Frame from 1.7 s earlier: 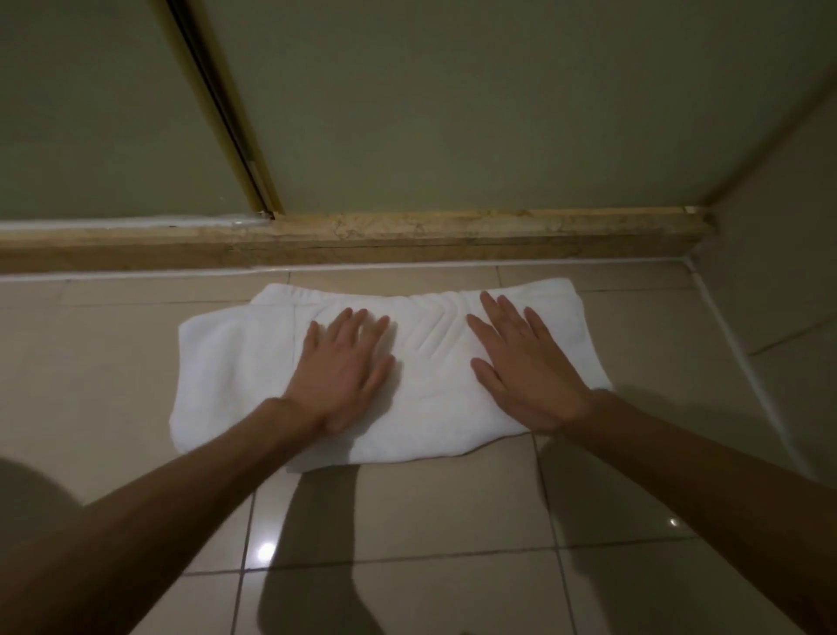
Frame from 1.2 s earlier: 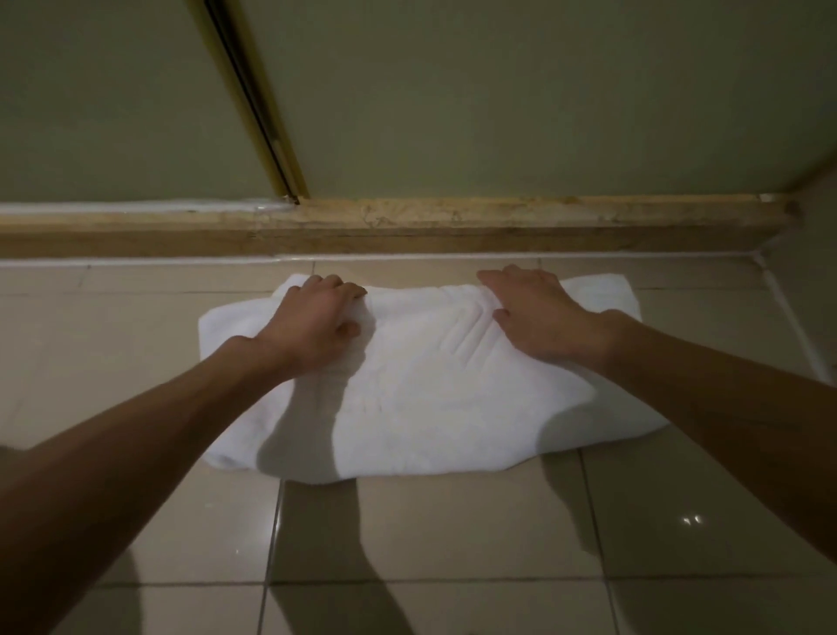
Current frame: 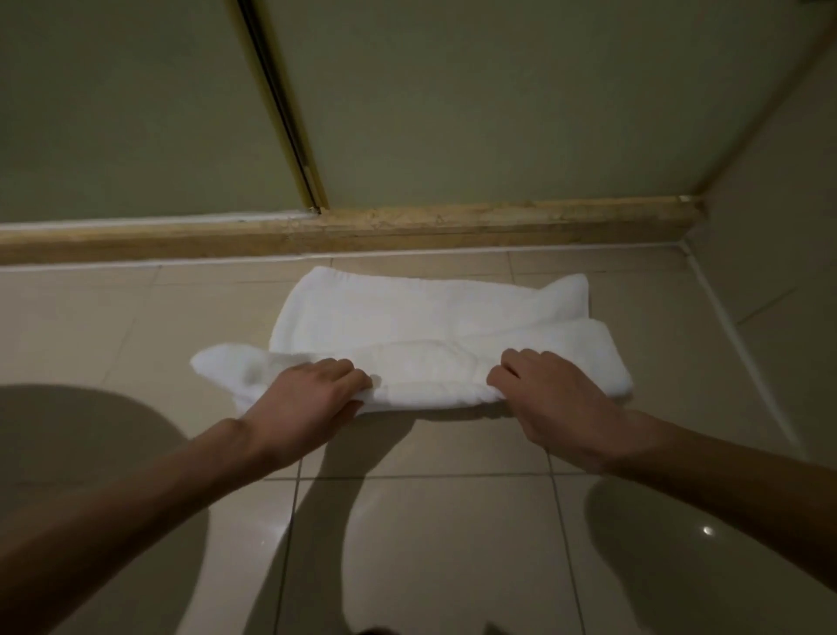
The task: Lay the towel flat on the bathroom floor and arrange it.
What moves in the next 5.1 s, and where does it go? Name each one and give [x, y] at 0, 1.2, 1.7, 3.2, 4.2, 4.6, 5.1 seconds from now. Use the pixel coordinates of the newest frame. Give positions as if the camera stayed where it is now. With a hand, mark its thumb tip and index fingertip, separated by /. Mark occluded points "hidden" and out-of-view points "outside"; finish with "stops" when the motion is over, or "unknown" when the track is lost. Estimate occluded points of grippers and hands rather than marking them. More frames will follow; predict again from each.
white towel: [425, 347] [436, 411] [446, 407] [464, 397] [442, 397] [440, 392] [440, 390]
left hand: [354, 403]/[360, 391] [381, 418]/[382, 371] [410, 418]/[401, 373] [424, 332]/[424, 293] [367, 408]/[341, 369] [329, 342]/[314, 328] [317, 336]/[322, 344]
right hand: [516, 415]/[505, 399] [476, 391]/[477, 353] [497, 372]/[486, 335] [475, 316]/[487, 276] [403, 355]/[375, 316] [388, 282]/[383, 246] [393, 280]/[390, 246]

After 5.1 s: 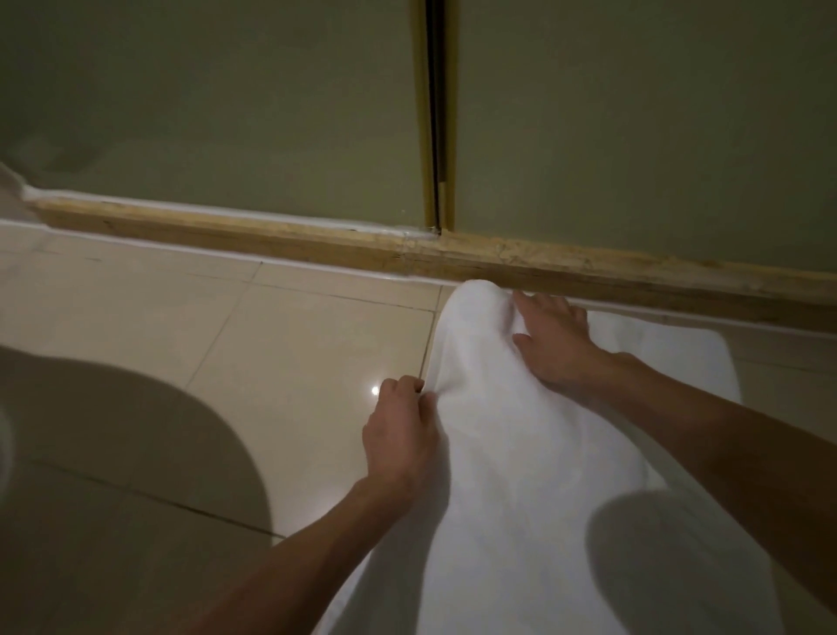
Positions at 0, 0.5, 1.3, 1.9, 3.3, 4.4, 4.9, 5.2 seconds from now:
white towel: [562, 491] [537, 484] [444, 483] [459, 479] [465, 495] [464, 530] [476, 519] [479, 504]
left hand: [421, 388]/[425, 397] [395, 398]/[402, 407] [282, 419]/[286, 422] [410, 359]/[405, 304] [567, 379]/[556, 347] [518, 363]/[521, 352] [506, 344]/[510, 302] [540, 343]/[576, 337]
right hand: [514, 329]/[516, 286] [506, 283]/[501, 286] [382, 338]/[373, 324] [466, 317]/[457, 316] [552, 377]/[560, 357] [570, 376]/[577, 362] [541, 441]/[530, 416] [616, 346]/[590, 292]

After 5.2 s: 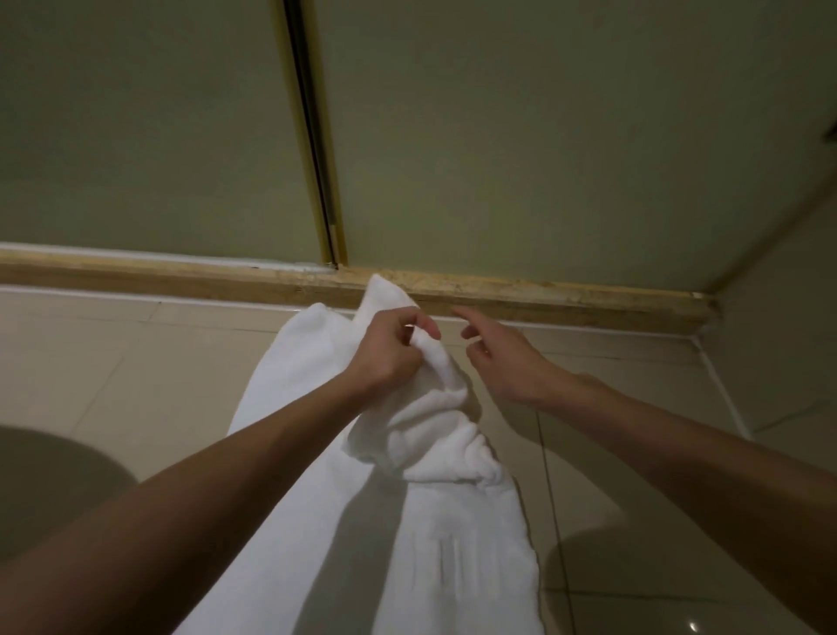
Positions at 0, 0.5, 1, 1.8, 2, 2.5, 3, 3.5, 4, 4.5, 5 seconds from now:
white towel: [373, 491] [380, 491] [378, 492] [381, 492] [390, 491] [437, 477] [438, 474] [446, 518] [456, 466] [462, 459] [455, 461]
left hand: [413, 349]/[437, 340] [428, 362]/[448, 360] [367, 345]/[387, 321] [378, 361]/[367, 354] [370, 356]/[365, 352] [349, 364]/[347, 358] [413, 359]/[413, 326] [632, 421]/[622, 372] [582, 355]/[590, 346] [566, 345]/[572, 340] [583, 426]/[552, 366]
right hand: [473, 347]/[452, 307] [438, 350]/[422, 312] [473, 341]/[469, 348] [515, 339]/[510, 342] [551, 341]/[542, 340] [676, 357]/[668, 340] [630, 351]/[629, 349] [617, 401]/[626, 393] [592, 402]/[596, 365] [580, 393]/[576, 387] [614, 373]/[612, 386]

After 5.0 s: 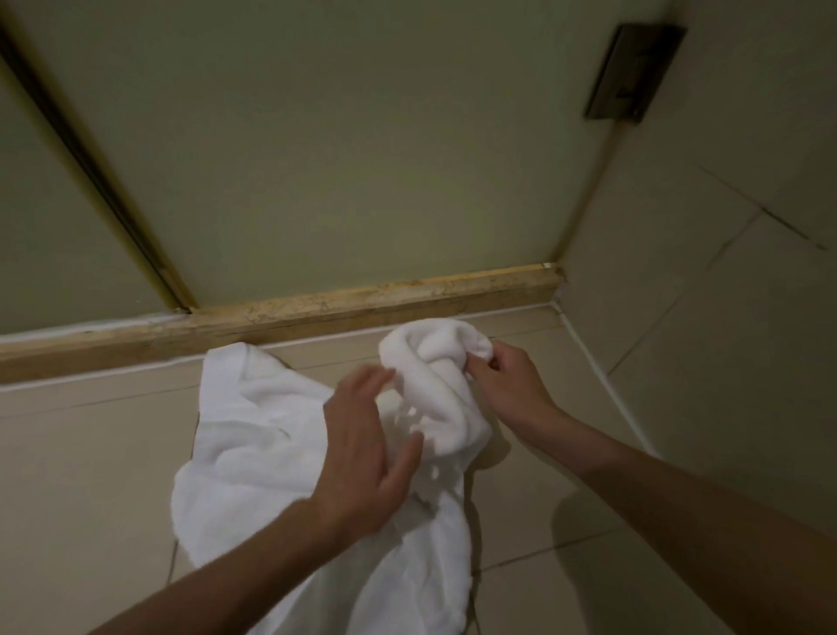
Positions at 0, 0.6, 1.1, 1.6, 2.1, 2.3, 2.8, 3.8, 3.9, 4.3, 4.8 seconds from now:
white towel: [327, 484] [337, 498] [334, 490] [340, 499] [333, 489] [330, 484] [354, 475] [365, 480] [364, 481] [367, 478] [323, 476]
left hand: [417, 419]/[387, 367] [379, 502]/[342, 435] [355, 502]/[324, 432] [453, 368]/[406, 315] [425, 370]/[426, 362] [401, 359]/[405, 354] [330, 408]/[347, 384] [262, 409]/[247, 391] [253, 408]/[247, 392] [197, 425]/[192, 427] [30, 506]/[21, 495]
right hand: [465, 356]/[463, 369] [476, 348]/[474, 356] [500, 330]/[498, 333] [457, 344]/[455, 353] [443, 368]/[438, 363] [441, 362]/[444, 368] [476, 346]/[474, 353] [488, 338]/[483, 346] [489, 338]/[484, 345] [530, 338]/[523, 348] [576, 332]/[580, 343]

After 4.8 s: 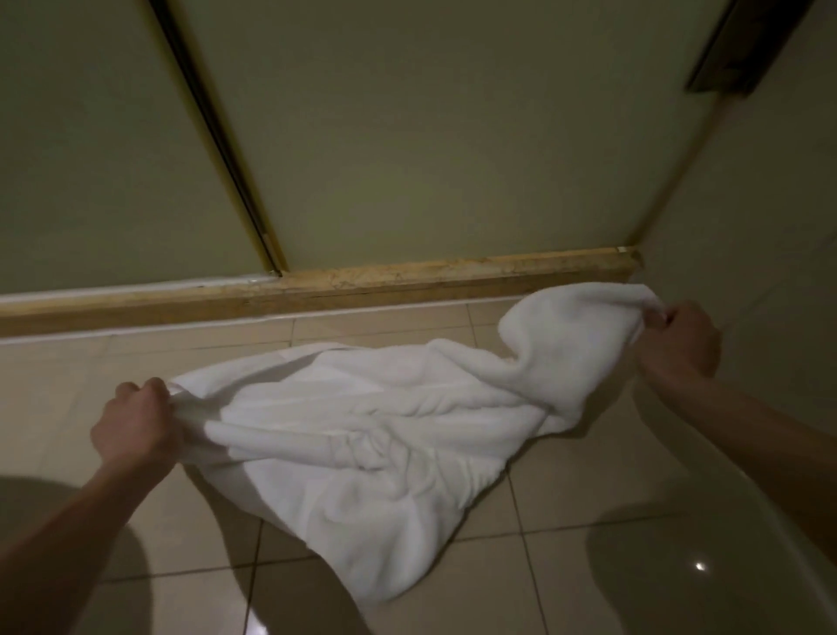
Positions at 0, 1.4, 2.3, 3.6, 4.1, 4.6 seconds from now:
white towel: [399, 426] [385, 423] [374, 406] [378, 403] [370, 404] [373, 422]
left hand: [164, 421]/[158, 412] [300, 383]/[289, 350] [520, 372]/[506, 328] [528, 338]/[519, 314] [462, 381]/[454, 350] [522, 422]/[505, 375]
right hand: [655, 314]/[658, 326] [635, 316]/[636, 322] [629, 315]/[627, 325] [576, 355]/[580, 355] [610, 314]/[601, 310] [621, 407]/[597, 381]

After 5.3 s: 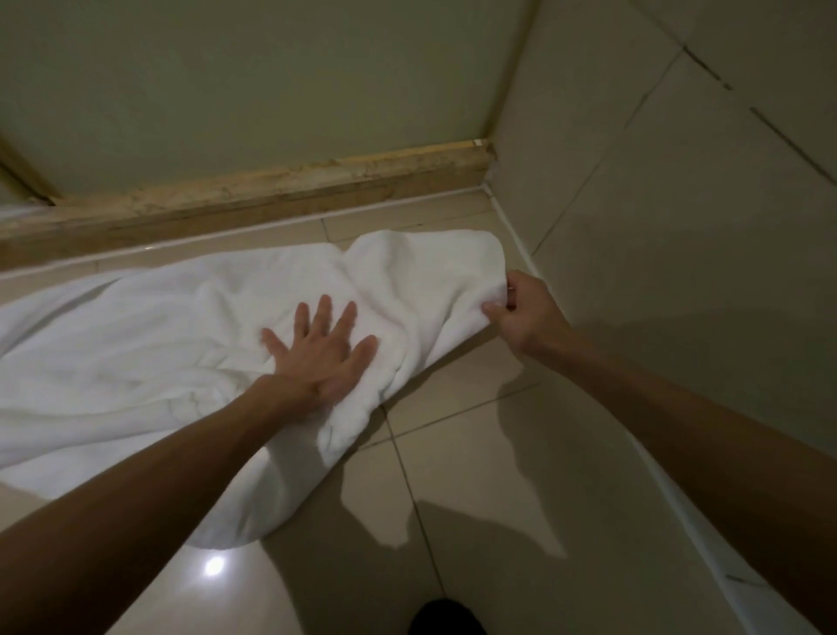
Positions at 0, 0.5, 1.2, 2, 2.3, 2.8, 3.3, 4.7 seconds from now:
white towel: [229, 367] [248, 363] [260, 351] [250, 350] [250, 351] [250, 351] [250, 350] [271, 346]
left hand: [372, 338]/[353, 300] [365, 332]/[338, 290] [369, 337]/[352, 296] [408, 394]/[389, 340] [390, 387]/[381, 342] [385, 381]/[373, 342] [382, 375]/[372, 341] [385, 374]/[370, 332]
right hand: [486, 305]/[485, 288] [532, 344]/[513, 323] [559, 319]/[536, 293] [556, 388]/[532, 361] [526, 380]/[533, 335] [544, 345]/[547, 344] [545, 346]/[558, 353] [540, 416]/[555, 390]

